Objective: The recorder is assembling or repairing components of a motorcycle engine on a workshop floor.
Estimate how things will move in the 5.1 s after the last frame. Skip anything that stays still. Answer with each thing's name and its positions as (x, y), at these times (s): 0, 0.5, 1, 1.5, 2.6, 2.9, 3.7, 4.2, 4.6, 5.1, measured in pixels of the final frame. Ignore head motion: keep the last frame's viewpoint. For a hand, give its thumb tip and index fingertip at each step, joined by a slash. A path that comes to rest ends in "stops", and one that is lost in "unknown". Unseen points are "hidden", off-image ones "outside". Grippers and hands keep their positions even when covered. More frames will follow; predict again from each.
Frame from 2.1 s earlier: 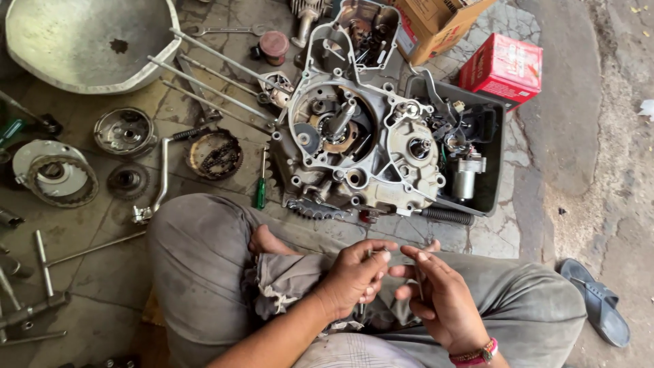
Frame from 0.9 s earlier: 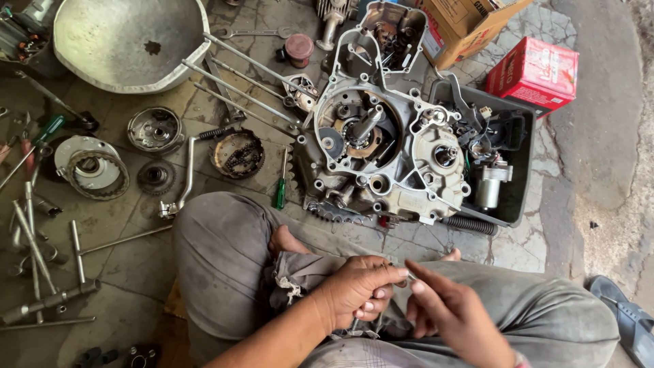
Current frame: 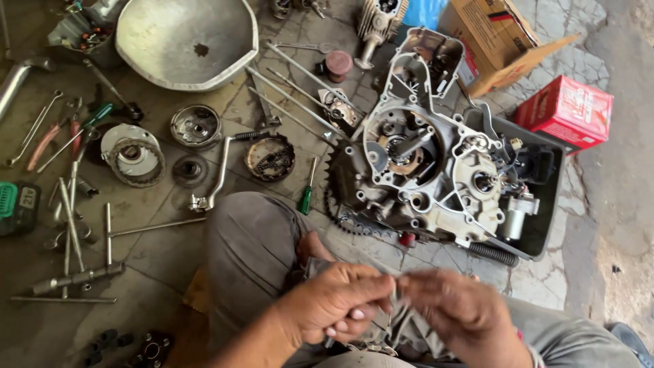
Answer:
bunch of long steel bolts: (335, 264) (300, 212) (305, 211) (300, 223) (320, 286) (328, 286) (385, 290) (396, 286) (396, 298) (391, 294)
long steel bolt: (396, 281) (357, 144) (343, 146) hidden hidden hidden hidden hidden hidden hidden
long steel bolt: hidden hidden hidden hidden (504, 204) (495, 195) hidden hidden hidden hidden
long steel bolt: hidden hidden hidden hidden hidden hidden hidden (403, 260) (404, 263) (417, 263)
left hand: (381, 278)/(380, 309) (282, 173)/(304, 192) (290, 174)/(311, 190) (287, 183)/(313, 195) (320, 234)/(347, 254) (319, 232)/(354, 251) (367, 223)/(413, 251) (397, 278)/(416, 242) (396, 280)/(416, 238) (390, 280)/(412, 239)
right hand: (417, 304)/(413, 296) (374, 149)/(377, 138) (357, 150)/(353, 136) (360, 212)/(357, 195) (537, 198)/(539, 192) (518, 193)/(519, 187) (512, 218)/(514, 203) (407, 312)/(406, 288) (406, 311)/(408, 290) (446, 287)/(444, 272)

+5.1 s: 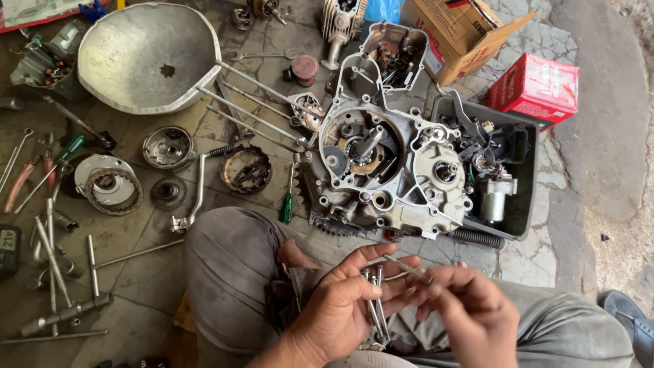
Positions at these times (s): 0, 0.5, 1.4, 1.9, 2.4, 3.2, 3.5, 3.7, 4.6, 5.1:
bunch of long steel bolts: (376, 305) (372, 307) (343, 283) (343, 283) (341, 287) (349, 296) (351, 303) (353, 303) stops
long steel bolt: (406, 268) (448, 259) (388, 86) (400, 95) (389, 107) hidden hidden hidden hidden hidden
left hand: (374, 291)/(394, 246) (371, 295)/(397, 256) (341, 272)/(365, 244) (342, 272)/(365, 243) (337, 258)/(363, 243) (322, 245)/(368, 247) (344, 275)/(371, 252) (345, 277)/(373, 253) (338, 266)/(375, 255) (341, 273)/(374, 252)
right hand: (436, 290)/(433, 275) (466, 254)/(464, 240) (402, 104)/(401, 83) (415, 111)/(400, 99) (396, 105)/(397, 104) (354, 291)/(356, 267) (357, 294)/(357, 276) (364, 292)/(361, 274) stops

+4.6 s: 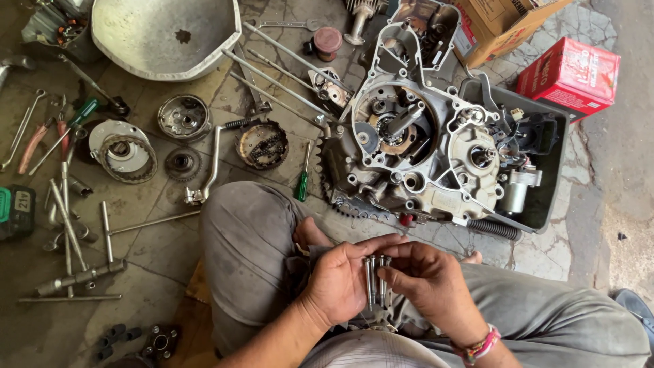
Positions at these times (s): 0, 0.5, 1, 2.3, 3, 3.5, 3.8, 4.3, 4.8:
left hand: (361, 247)/(400, 239) (365, 255)/(399, 235) (365, 260)/(400, 237) (366, 251)/(395, 232) (363, 248)/(381, 220) (362, 247)/(385, 221) (362, 248)/(388, 223) (363, 236)/(391, 226) (361, 232)/(393, 227)

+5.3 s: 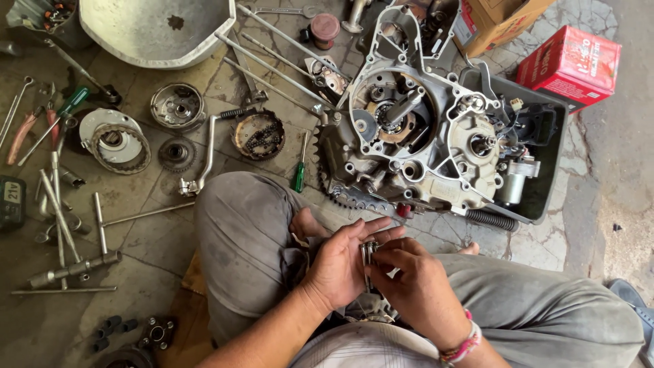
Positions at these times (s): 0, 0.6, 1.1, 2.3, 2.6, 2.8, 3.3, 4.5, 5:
bunch of long steel bolts: (368, 264) (370, 267) (373, 270) (376, 266) (372, 270) (374, 274) (325, 276) hidden hidden
long steel bolt: hidden hidden hidden hidden hidden hidden (478, 254) (496, 209) (492, 238)
left hand: (356, 220)/(390, 222) (352, 219)/(391, 224) (353, 219)/(393, 225) (363, 231)/(393, 219) (377, 265)/(392, 222) (380, 266)/(391, 222) (320, 258)/(326, 237) (367, 184)/(373, 161) (323, 188)/(300, 151)
right hand: (370, 276)/(370, 256) (382, 261)/(381, 256) (568, 168)/(582, 158) (431, 267)/(428, 247) (379, 280)/(382, 258) (381, 280)/(383, 261) (480, 258)/(497, 233) (498, 216)/(525, 196) (509, 231)/(527, 206)

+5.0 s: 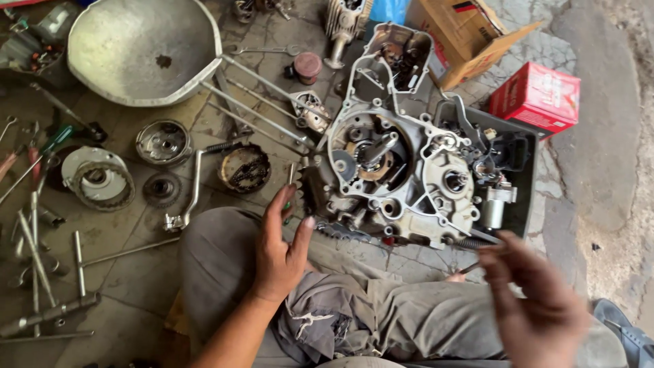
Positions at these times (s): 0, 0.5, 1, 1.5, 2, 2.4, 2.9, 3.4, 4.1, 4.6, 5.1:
long steel bolt: (470, 268) (398, 235) (389, 233) hidden hidden hidden hidden hidden hidden hidden hidden
grey cloth rag: (325, 319) (325, 319) (325, 319) (319, 318) (320, 311) (331, 258) (297, 292) (291, 311) (305, 294) (303, 298) (271, 297)
slim T-handle socket wrench: (36, 289) (36, 289) (36, 289) (36, 289) (36, 289) (36, 289) (36, 289) (36, 289) (36, 289) outside outside
left hand: (310, 222)/(288, 187) (307, 214)/(289, 185) (309, 215)/(288, 188) (198, 235)/(184, 216) (217, 274)/(196, 248) (272, 277)/(273, 238) (233, 263)/(264, 231) (176, 289)/(134, 264) (88, 281)/(60, 296) (59, 292)/(14, 307) outside
right hand: (485, 260)/(499, 236) (415, 235)/(429, 214) (394, 247)/(391, 229) (344, 345)/(337, 322) (331, 317)/(327, 292) (342, 285)/(338, 269) (301, 304)/(301, 289) (284, 299)/(290, 280) (295, 287)/(300, 273) (291, 285)/(297, 273) (261, 295)/(270, 255)

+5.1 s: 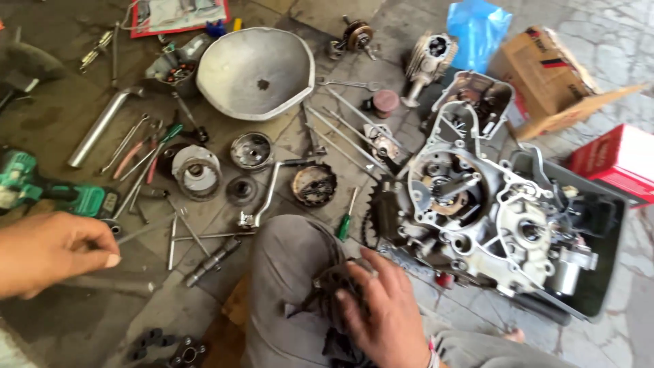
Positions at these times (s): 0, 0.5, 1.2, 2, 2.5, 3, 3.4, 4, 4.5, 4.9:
grey cloth rag: (337, 307) (351, 306) (370, 304) stops
slim T-handle socket wrench: (138, 233) (439, 319) outside (642, 73) outside (646, 75) (639, 75) (639, 67) (633, 77) (607, 80)
left hand: (113, 265)/(114, 258) (439, 293)/(393, 244) (351, 175)/(329, 153) (358, 177)/(363, 163) (356, 173)/(364, 162) stops
right hand: (340, 298)/(354, 263) (322, 320)/(327, 273) outside (645, 65)/outside (621, 74)/(630, 68) (615, 79)/(635, 66) (605, 79)/(623, 67) (611, 69)/(608, 57) (597, 76)/(594, 71) (596, 82)/(602, 67)

